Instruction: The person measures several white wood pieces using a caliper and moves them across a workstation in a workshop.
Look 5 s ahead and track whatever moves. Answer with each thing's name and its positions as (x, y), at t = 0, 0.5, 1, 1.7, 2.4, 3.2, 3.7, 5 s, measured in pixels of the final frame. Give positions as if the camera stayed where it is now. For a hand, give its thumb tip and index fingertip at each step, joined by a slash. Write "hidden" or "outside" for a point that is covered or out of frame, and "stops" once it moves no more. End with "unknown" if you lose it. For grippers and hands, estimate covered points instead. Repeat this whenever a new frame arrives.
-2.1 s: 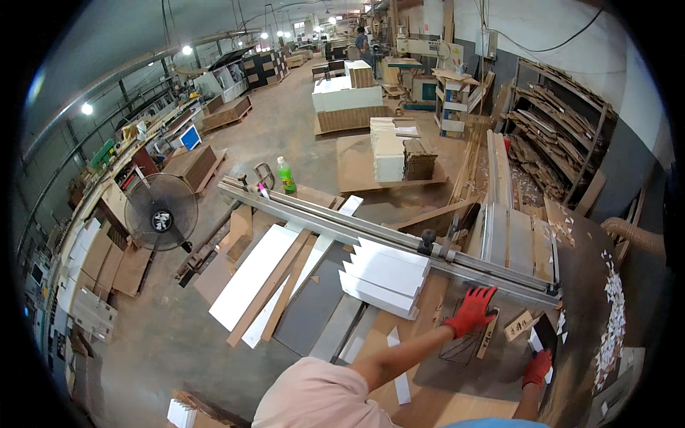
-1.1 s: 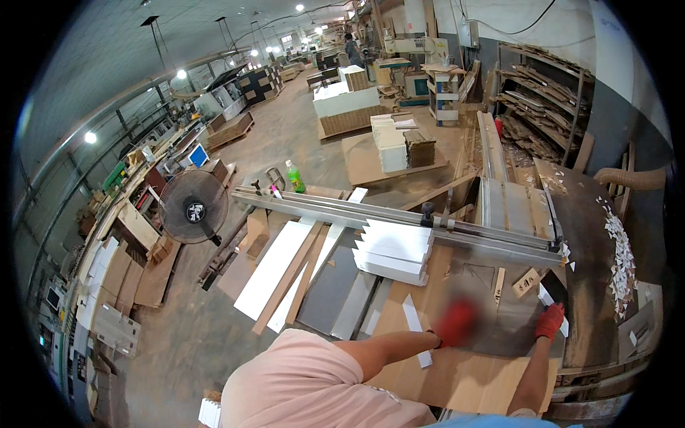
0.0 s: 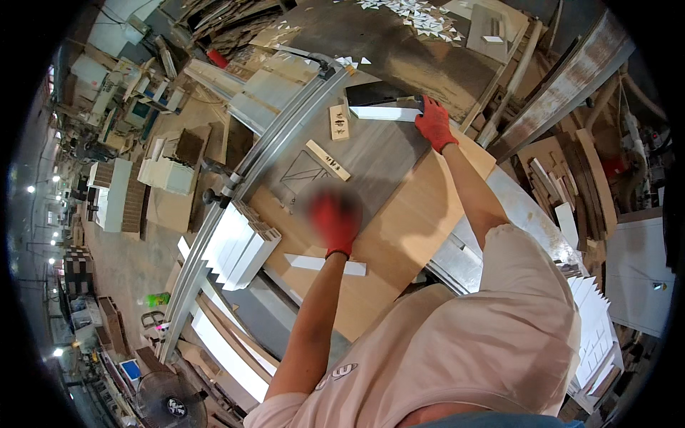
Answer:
bundle of white mitred strips: (385, 113) (386, 134) (530, 248) (542, 286) stops
left hand: (354, 204)/(333, 191) (348, 203)/(331, 193) (338, 197)/(320, 187) (340, 197)/(321, 186) (342, 199)/(325, 189) (344, 199)/(326, 192) (344, 200)/(325, 193) (468, 344)/(492, 347)
right hand: (417, 114)/(423, 92) (388, 146)/(382, 128) (512, 261)/(524, 256) (526, 286)/(538, 284) (521, 272)/(525, 274) (510, 297)/(508, 295) (504, 294)/(517, 296) (499, 275)/(495, 269)

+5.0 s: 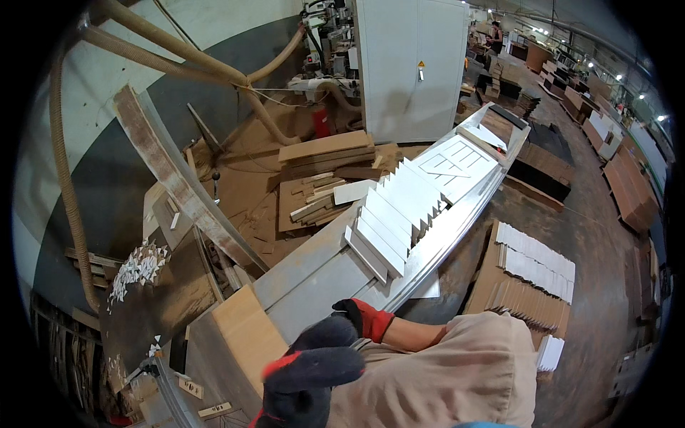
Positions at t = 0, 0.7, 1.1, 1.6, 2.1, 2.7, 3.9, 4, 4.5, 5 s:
left hand: (311, 389)/(327, 366) (324, 373)/(325, 340) (302, 378)/(280, 370) (307, 400)/(279, 396) (284, 393)/(252, 390) (294, 391)/(281, 381) (335, 390)/(303, 381) (328, 393)/(294, 385) outside outside
right hand: (340, 305)/(335, 307) (334, 302)/(330, 305) (318, 311)/(313, 315) (305, 329)/(299, 332) (302, 329)/(297, 333) (299, 332)/(292, 336) (297, 372)/(300, 373) (290, 378)/(297, 381) outside outside

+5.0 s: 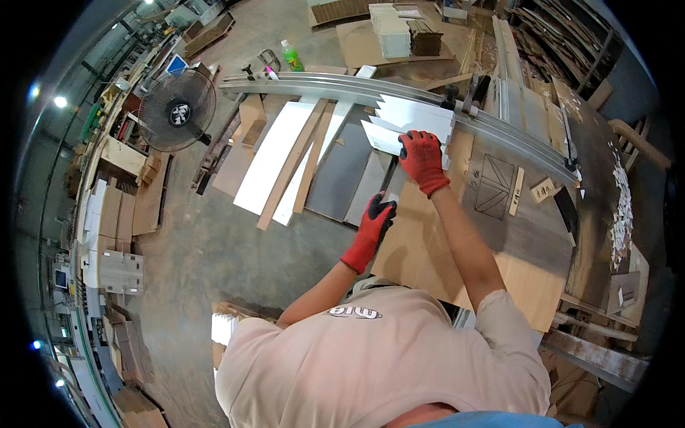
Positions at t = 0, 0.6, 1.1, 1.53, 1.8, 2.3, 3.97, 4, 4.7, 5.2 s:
stack of white mitred strips: (398, 148) (405, 149) (403, 150) (395, 166) (393, 177) (385, 171) (374, 171) stops
bundle of white mitred strips: hidden hidden hidden hidden hidden hidden (409, 181) (411, 182) (438, 190) (507, 231)
left hand: (389, 208)/(383, 195) (366, 129)/(375, 133) (369, 131)/(379, 132) (362, 147)/(370, 150) (359, 158)/(366, 161) (359, 153)/(367, 162) (420, 191)/(414, 166) (421, 192)/(416, 165) (440, 198)/(435, 174) (468, 212)/(472, 178)
right hand: (403, 154)/(402, 141) (446, 152)/(447, 155) (432, 149)/(440, 154) (425, 171)/(437, 172) (420, 184)/(436, 182) (403, 181)/(421, 158) (421, 222)/(427, 209) (422, 223)/(428, 210) (437, 228)/(445, 217) (500, 255)/(513, 248)

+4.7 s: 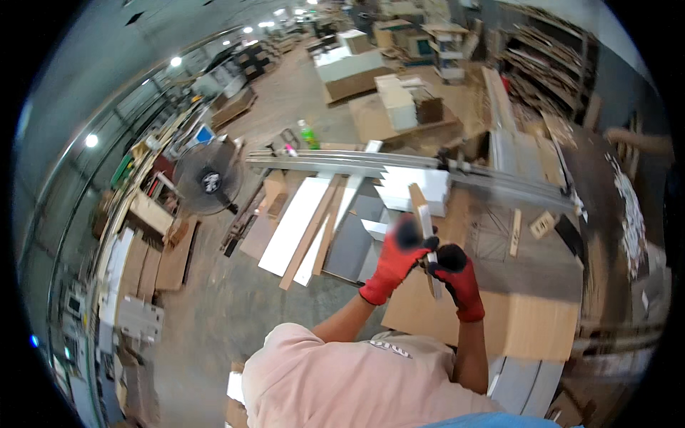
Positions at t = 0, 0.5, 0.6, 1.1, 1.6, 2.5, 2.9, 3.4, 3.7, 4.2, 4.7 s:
bundle of white mitred strips: (427, 235) (508, 266) (534, 269) (560, 256) (567, 260) (567, 259) (567, 257) (565, 258) (564, 253) (563, 249) (563, 246)
left hand: (429, 242)/(424, 222) (463, 253)/(462, 222) (487, 276)/(493, 247) (553, 264)/(563, 257) (560, 260)/(565, 255) (507, 175)/(496, 168) (507, 176)/(497, 173) (505, 175)/(495, 172) (502, 175)/(492, 173) stops
right hand: (430, 268)/(436, 257) (504, 290)/(517, 281) (530, 295)/(544, 283) (566, 276)/(577, 265) (583, 274)/(589, 281) (561, 258)/(564, 256) (557, 257)/(564, 255) (559, 255)/(562, 253) (557, 251)/(560, 249) (556, 248)/(557, 248) (556, 242)/(556, 243)

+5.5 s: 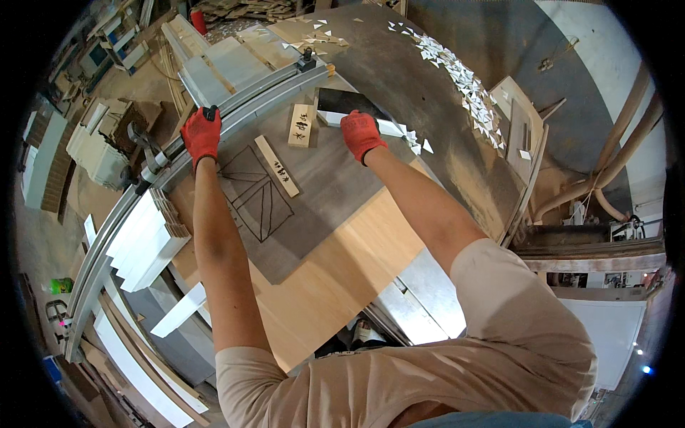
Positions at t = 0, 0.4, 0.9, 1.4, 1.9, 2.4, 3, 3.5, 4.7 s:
bundle of white mitred strips: (362, 124) (364, 121) (371, 128) (369, 132) (359, 139) (345, 163) (475, 333) (474, 334) (471, 338)
sliding saw table with fence and jig: (257, 195) (261, 191) (267, 194) (259, 199) (252, 204) (243, 180) stops
left hand: (218, 110)/(205, 113) (221, 112)/(205, 109) (225, 114)/(208, 112) (226, 125)/(209, 111) (306, 242)/(268, 216) (301, 223)/(286, 199) (304, 218)/(291, 196) (305, 220)/(291, 195) (298, 215)/(286, 192)
right hand: (349, 127)/(349, 125) (350, 124)/(352, 124) (357, 132)/(358, 130) (366, 143)/(377, 125) (383, 165)/(402, 133) (349, 187)/(353, 166) (462, 340)/(474, 343) (464, 343)/(469, 344) (470, 390)/(484, 387)

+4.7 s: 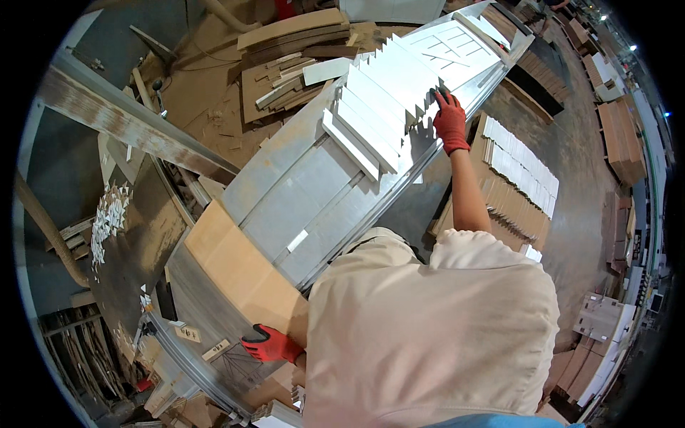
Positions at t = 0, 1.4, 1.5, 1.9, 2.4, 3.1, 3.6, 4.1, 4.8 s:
bundle of white mitred strips: hidden hidden hidden hidden (327, 417) outside outside (333, 420) (280, 395)
single white mitred strip: hidden hidden hidden hidden hidden hidden hidden (307, 363) (310, 337)
left hand: (254, 328)/(240, 338) (255, 326)/(241, 339) (256, 326)/(242, 338) (261, 316)/(243, 324) (332, 349)/(324, 359) outside outside outside (269, 402)/(270, 411)
right hand: (440, 111)/(436, 93) (417, 148)/(403, 130) (417, 149)/(401, 132) (295, 183)/(283, 173) (319, 399)/(312, 412) (321, 427)/outside (317, 423)/(314, 425) (309, 353)/(298, 361) (287, 380)/(277, 378)

